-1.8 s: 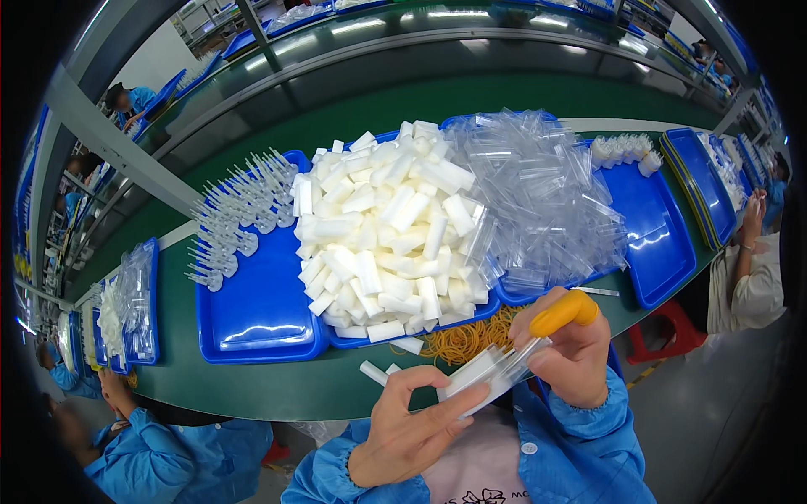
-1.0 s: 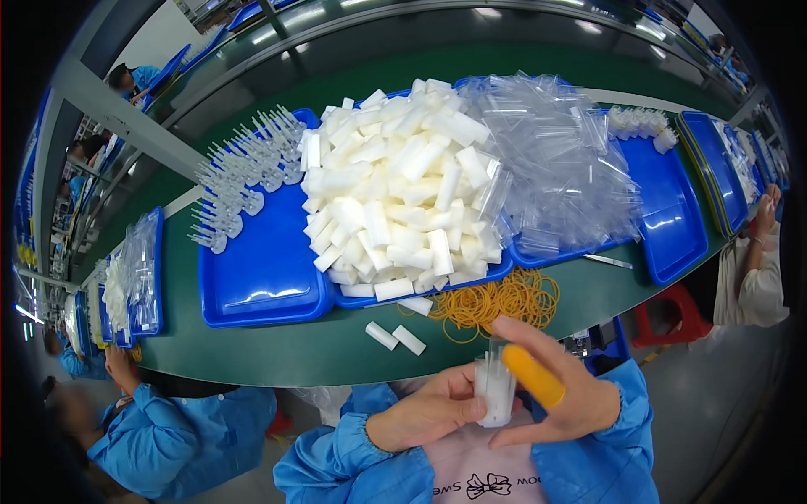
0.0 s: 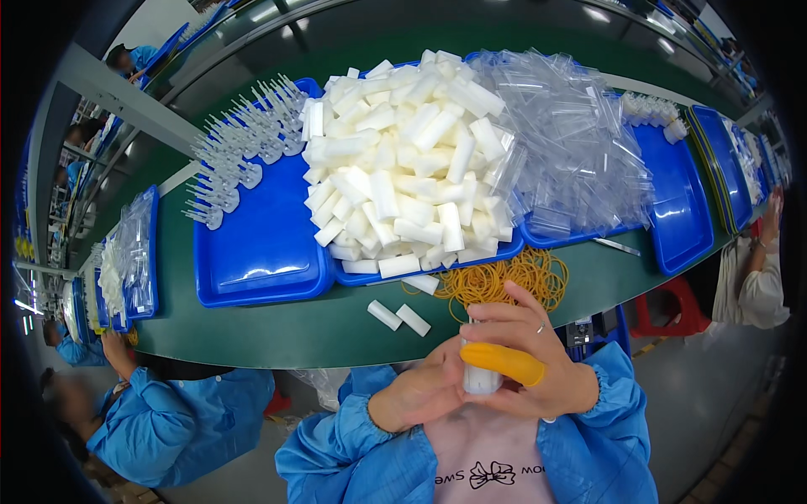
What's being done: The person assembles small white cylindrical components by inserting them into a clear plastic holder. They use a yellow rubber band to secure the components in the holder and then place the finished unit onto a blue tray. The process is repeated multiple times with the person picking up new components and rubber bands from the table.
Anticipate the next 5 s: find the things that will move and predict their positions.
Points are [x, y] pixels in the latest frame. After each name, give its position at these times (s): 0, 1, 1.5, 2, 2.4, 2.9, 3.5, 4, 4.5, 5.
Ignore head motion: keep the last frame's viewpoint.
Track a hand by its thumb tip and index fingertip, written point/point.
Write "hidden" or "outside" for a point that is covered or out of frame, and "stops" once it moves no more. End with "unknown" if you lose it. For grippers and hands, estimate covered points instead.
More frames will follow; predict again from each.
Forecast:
clear holder with white inserts: [482, 369] [453, 348] [457, 377] [468, 369] [416, 350] [446, 353] [451, 355] [441, 361] [462, 362] [460, 359]
yellow rubber band: hidden [462, 319] [471, 330] [502, 352] [465, 356] [441, 353] [441, 370] [438, 380] [452, 374] [453, 369]
metal tweezers: [618, 246] [618, 246] [618, 246] [618, 246] [618, 246] [618, 246] [615, 246] [612, 286] [609, 314] [547, 323]
left hand: [456, 355]/[498, 333] [488, 377]/[470, 307] [474, 413]/[477, 373] [481, 386]/[487, 359] [451, 385]/[437, 341] [460, 356]/[437, 290] [478, 380]/[472, 332] [456, 392]/[464, 329] [481, 379]/[474, 331] [472, 363]/[467, 322]
right hand: [472, 395]/[461, 349] [483, 322]/[489, 306] [479, 311]/[475, 296] [498, 409]/[476, 409] [503, 376]/[498, 361] [494, 359]/[469, 311] [620, 263]/[624, 249] [619, 302]/[623, 289] [584, 318]/[580, 311] [518, 341]/[510, 323]

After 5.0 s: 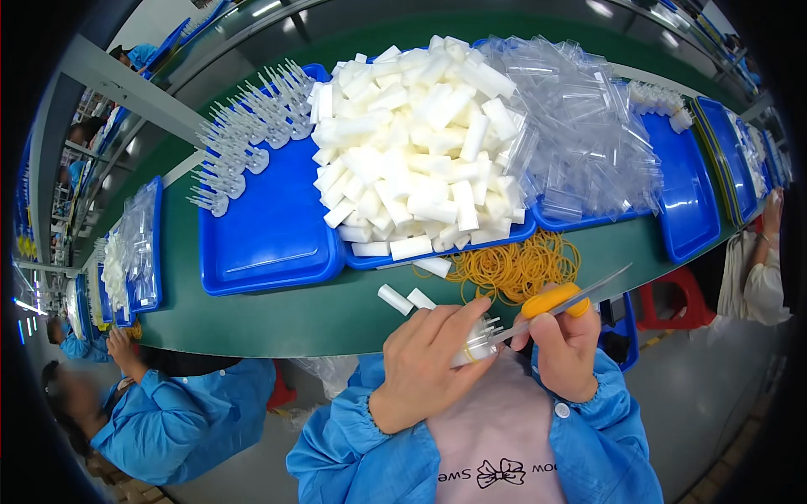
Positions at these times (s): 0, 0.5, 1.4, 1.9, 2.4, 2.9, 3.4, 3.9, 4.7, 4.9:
clear holder with white inserts: [474, 344] [473, 341] [472, 336] [470, 337] [470, 344] [468, 337] [476, 348] [481, 349] [487, 355] [484, 355]
yellow rubber band: [468, 354] [466, 352] [471, 336] [458, 346] [461, 351] [459, 346] [467, 355] [473, 361] [487, 358] [483, 359]
metal tweezers: [564, 305] [568, 315] [565, 304] [589, 294] [556, 298] [546, 295] [556, 293] [587, 292] [584, 281] [566, 283]
left hand: [486, 348]/[482, 304] [475, 342]/[474, 298] [488, 344]/[478, 294] [490, 372]/[474, 296] [493, 371]/[480, 301] [480, 356]/[474, 301] [497, 372]/[484, 305] [496, 380]/[492, 312] [478, 345]/[504, 321] [471, 335]/[505, 323]
right hand: [535, 323]/[526, 305] [538, 330]/[532, 314] [531, 316]/[526, 298] [570, 306]/[565, 290] [528, 320]/[520, 307] [513, 318]/[511, 305] [518, 322]/[510, 309] [548, 319]/[542, 300] [550, 305]/[543, 294] [536, 312]/[528, 301]

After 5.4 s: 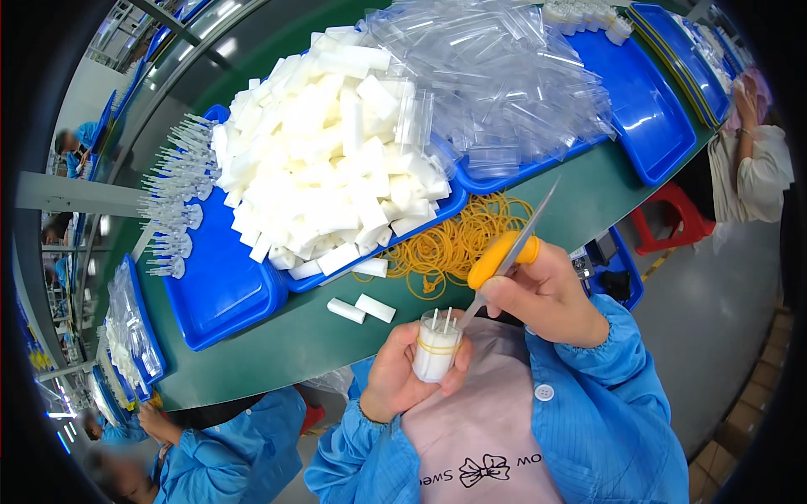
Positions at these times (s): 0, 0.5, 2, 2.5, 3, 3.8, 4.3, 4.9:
clear holder with white inserts: [436, 349] [442, 346] [477, 357] [464, 317] [433, 315] [492, 318] [495, 293] [483, 310]
yellow rubber band: [436, 349] [443, 341] hidden hidden [434, 318] [488, 319] [490, 297] [486, 326]
metal tweezers: [511, 256] [505, 275] [597, 176] stops
left hand: [410, 316]/[464, 324] [400, 314]/[467, 320] [453, 353]/[475, 320] [434, 320]/[455, 285] [390, 291]/[443, 282] [459, 333]/[448, 287] [492, 355]/[446, 245] [487, 367]/[441, 268]
right hand: [489, 290]/[475, 276] [477, 313]/[470, 302] [489, 383]/[470, 317] [478, 341]/[461, 295] [485, 362]/[471, 263] [496, 363]/[504, 289] [484, 332]/[507, 272] [510, 362]/[484, 250]

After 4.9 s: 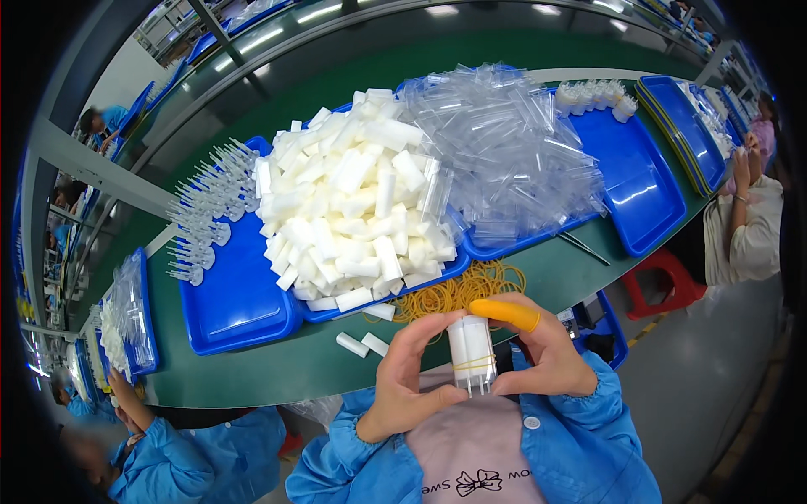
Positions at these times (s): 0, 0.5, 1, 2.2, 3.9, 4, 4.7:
clear holder with white inserts: [472, 353] [474, 357] [467, 340] [469, 341] [641, 195] [644, 170] [618, 110]
yellow rubber band: [473, 365] [475, 370] [466, 342] [469, 344] [629, 200] [633, 173] [613, 112]
left hand: [470, 400]/[442, 316] [470, 399]/[446, 323] [462, 374]/[433, 301] [472, 377]/[452, 300] [420, 372]/[415, 334] [413, 369]/[413, 341] [359, 345]/[364, 338]
right hand: [490, 397]/[478, 306] [488, 393]/[483, 317] [482, 374]/[476, 300] [485, 369]/[475, 303] [612, 235]/[625, 197] [626, 195]/[640, 165] [613, 111]/[626, 109]

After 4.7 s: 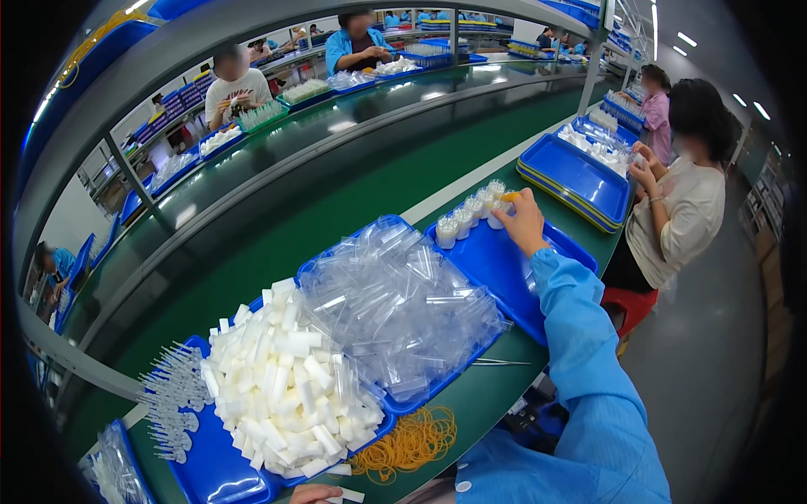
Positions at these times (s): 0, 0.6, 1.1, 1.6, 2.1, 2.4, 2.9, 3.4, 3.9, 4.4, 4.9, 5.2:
metal tweezers: [501, 363] [501, 363] [501, 363] [501, 363] [496, 362] [483, 382] [471, 433] [442, 432] [432, 440] [427, 444] [484, 383] [484, 378]
clear holder with white inserts: [507, 204] [509, 202] [513, 204] [514, 330] outside outside [408, 496] [404, 495] [401, 495] [400, 494] [387, 491] [396, 499]
left hand: [325, 502]/[329, 495] [323, 500]/[331, 494] [326, 495]/[331, 490] outside outside/[393, 495] outside/[383, 490] [412, 503]/[411, 469] [416, 503]/[404, 463] [414, 502]/[395, 463] [408, 498]/[394, 466] [387, 493]/[390, 472] outside/[399, 478]
right hand: [497, 212]/[509, 202] [508, 199]/[514, 193] [511, 212]/[516, 192] [516, 343]/[514, 298] [494, 379]/[497, 368] [500, 391]/[504, 380] [462, 452]/[449, 440] [433, 441]/[423, 432] [423, 449]/[413, 443] [416, 462]/[410, 456] [500, 380]/[492, 370] [486, 407]/[477, 385]

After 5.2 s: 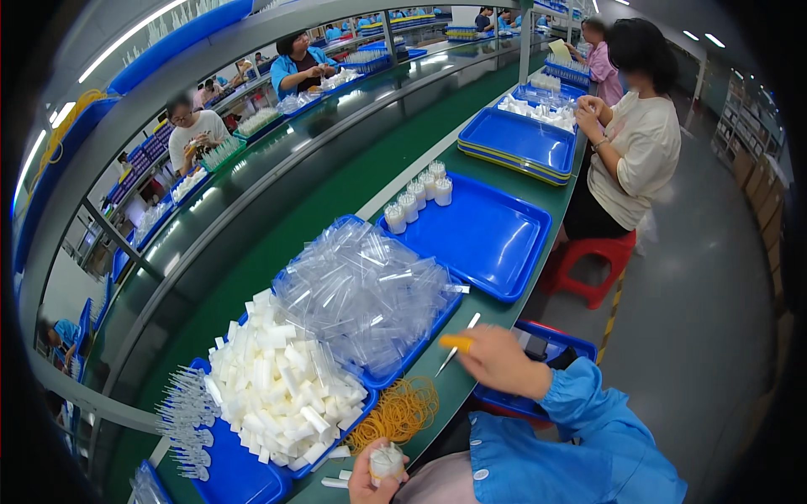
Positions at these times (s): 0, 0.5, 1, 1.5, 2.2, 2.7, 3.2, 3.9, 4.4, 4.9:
metal tweezers: [458, 344] [458, 344] [458, 344] [458, 344] [458, 344] [460, 345] [451, 345] [456, 346] [405, 390] [369, 419]
clear holder with white inserts: [387, 465] [469, 272] [458, 179] stops
clear holder with white inserts: [436, 173] [436, 173] [436, 173] [444, 167] [383, 316] [316, 480] hidden hidden [343, 472] [361, 470]
left hand: [398, 473]/[389, 446] [361, 483]/[369, 458] [297, 477]/[294, 469] [286, 460]/[284, 455] [406, 495]/[367, 455] [317, 497]/[331, 485] outside/[315, 479] [306, 501]/[319, 473] [352, 489]/[345, 460] [381, 479]/[354, 450]
right hand: [460, 367]/[446, 347] [483, 277]/[478, 243] [462, 182]/[462, 166] [446, 179]/[435, 164] [432, 493]/[398, 475] [460, 360]/[458, 351] [456, 364]/[441, 358] [449, 360]/[451, 355] [391, 419]/[378, 415] [368, 456]/[363, 451]

